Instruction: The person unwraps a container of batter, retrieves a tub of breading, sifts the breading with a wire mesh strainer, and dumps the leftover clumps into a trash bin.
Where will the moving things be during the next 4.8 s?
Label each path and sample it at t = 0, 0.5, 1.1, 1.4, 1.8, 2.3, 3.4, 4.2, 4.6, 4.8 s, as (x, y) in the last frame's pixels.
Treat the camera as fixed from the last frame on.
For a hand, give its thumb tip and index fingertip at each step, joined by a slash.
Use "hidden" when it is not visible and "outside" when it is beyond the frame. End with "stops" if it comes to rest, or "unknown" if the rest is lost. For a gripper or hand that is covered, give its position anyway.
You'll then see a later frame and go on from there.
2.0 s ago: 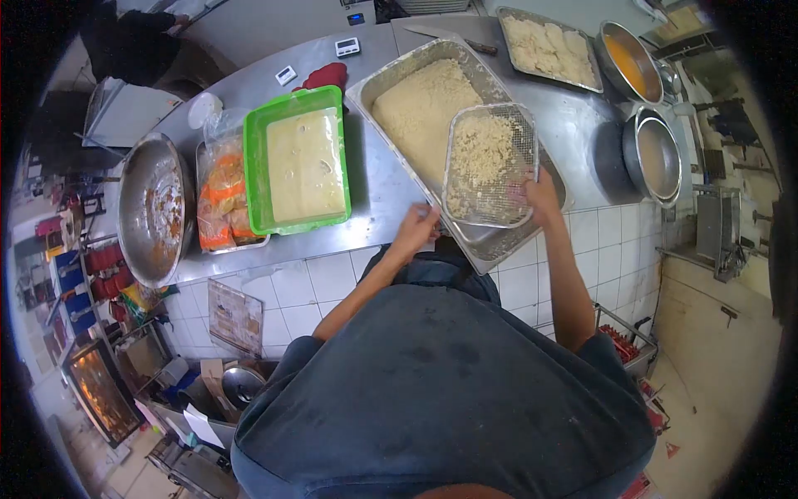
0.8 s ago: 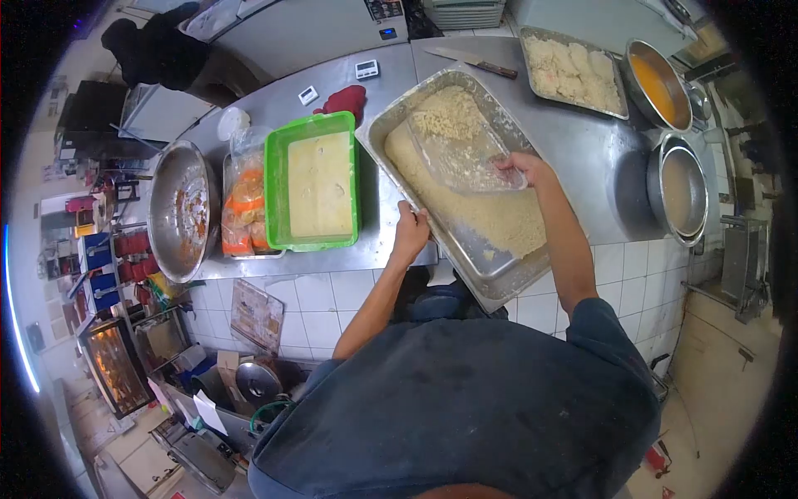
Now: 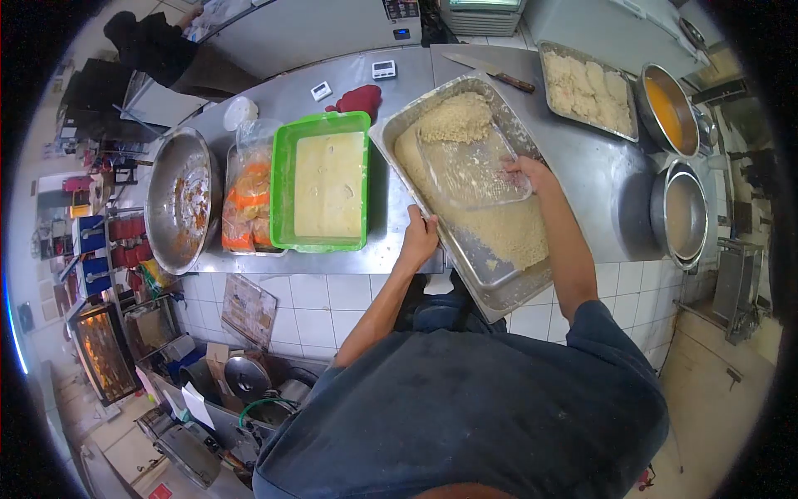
rectangular wire mesh strainer: (473, 152) (472, 160) (461, 155) (461, 160) (475, 169) (501, 202) (520, 198) (523, 176) (493, 177) (484, 175)
deep steel tub of breading: (479, 190) (479, 191) (471, 189) (473, 187) (473, 187) (475, 189) (481, 213) (491, 215) stops
left hand: (435, 217)/(422, 214) (434, 218)/(421, 215) (423, 203)/(412, 200) (418, 195)/(410, 191) (418, 195)/(413, 190) (434, 221)/(425, 202) (432, 228)/(428, 208) (441, 241)/(436, 214) (441, 240)/(436, 211) (437, 235)/(432, 207)
right hand: (507, 164)/(500, 159) (505, 165)/(500, 156) (496, 158)/(493, 151) (494, 166)/(493, 157) (507, 182)/(509, 172) (535, 218)/(544, 204) (551, 215)/(559, 206) (553, 186)/(559, 171) (521, 190)/(522, 182) (506, 187)/(507, 181)

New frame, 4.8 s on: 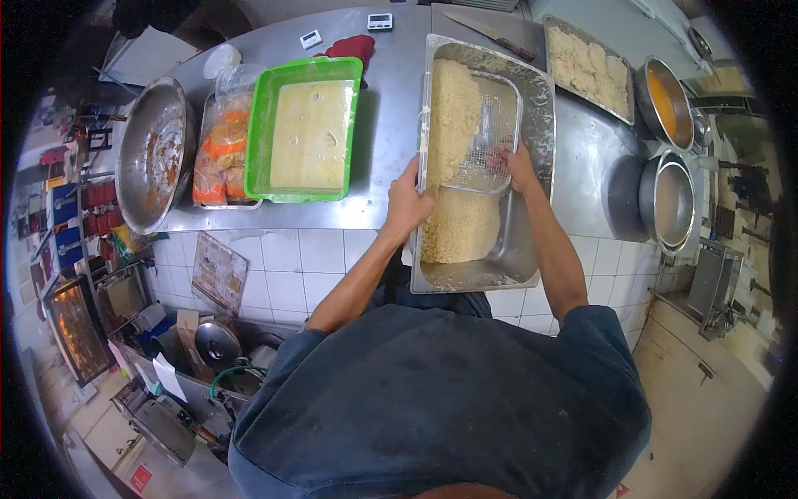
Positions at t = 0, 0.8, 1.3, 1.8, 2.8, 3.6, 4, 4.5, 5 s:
rectangular wire mesh strainer: (478, 132) (479, 171) (460, 200) (453, 195) (458, 184) (461, 176) (462, 182) (466, 176) (467, 184)
deep steel tub of breading: (486, 165) (471, 166) stops
left hand: (429, 185)/(426, 155) (413, 165)/(408, 148) (411, 160)/(411, 151) (392, 144)/(413, 149) (383, 143)/(412, 146) (376, 144)/(408, 144) (354, 179)/(370, 170) (335, 192)/(347, 179) (382, 229)/(375, 214)
right hand: (500, 147)/(501, 141) (511, 187)/(511, 180) (495, 218)/(499, 209) (477, 214)/(479, 208) (483, 206)/(485, 199) (487, 201)/(489, 195) (491, 198)/(493, 192) (494, 198)/(497, 191) (493, 206)/(497, 201)

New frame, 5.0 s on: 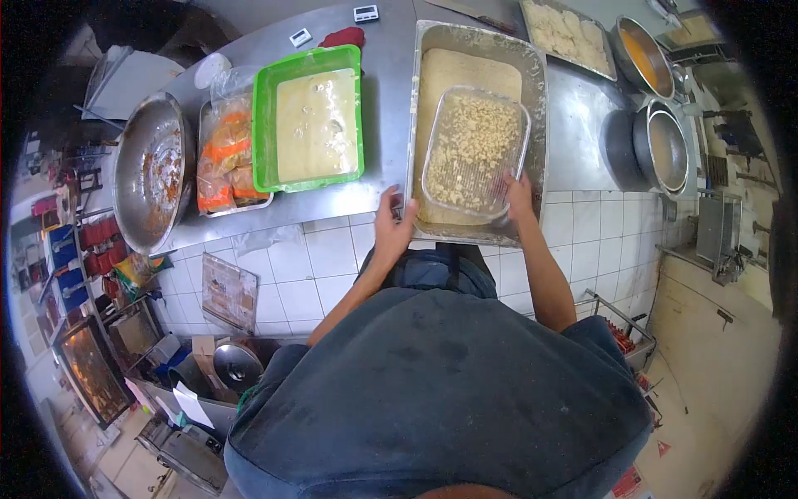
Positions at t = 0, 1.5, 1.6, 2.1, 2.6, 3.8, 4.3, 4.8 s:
rectangular wire mesh strainer: (476, 152) (417, 87) (355, 115) (139, 242) (109, 262) hidden hidden (132, 239)
deep steel tub of breading: (478, 132) (438, 106) stops
green trash bin lid: hidden (152, 234) (152, 234) (152, 234) (152, 234) hidden hidden (126, 174)
left hand: (406, 198)/(396, 186) (283, 317)/(272, 315) (260, 311)/(254, 310) (194, 302)/(198, 302) (144, 287)/(150, 287) unknown
right hand: (504, 168)/(507, 164) (455, 128)/(449, 121) (396, 149)/(395, 139) (149, 252)/(152, 238) (109, 265)/(112, 254) unknown

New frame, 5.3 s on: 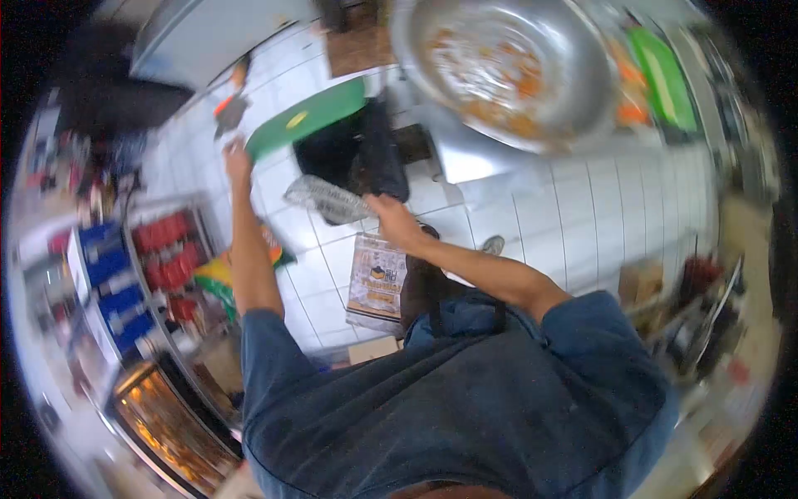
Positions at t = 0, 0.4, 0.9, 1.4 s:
rectangular wire mesh strainer: (334, 201) (549, 278) (665, 252) (694, 226)
green trash bin lid: (307, 117) (354, 161) (354, 161) hidden
left hand: (244, 142)/(238, 137) (356, 270)/(343, 273) (517, 270)/(494, 265) (638, 193)/(620, 192)
right hand: (383, 217)/(366, 199) (569, 283)/(572, 262) (662, 269)/(663, 270) (695, 240)/(692, 243)

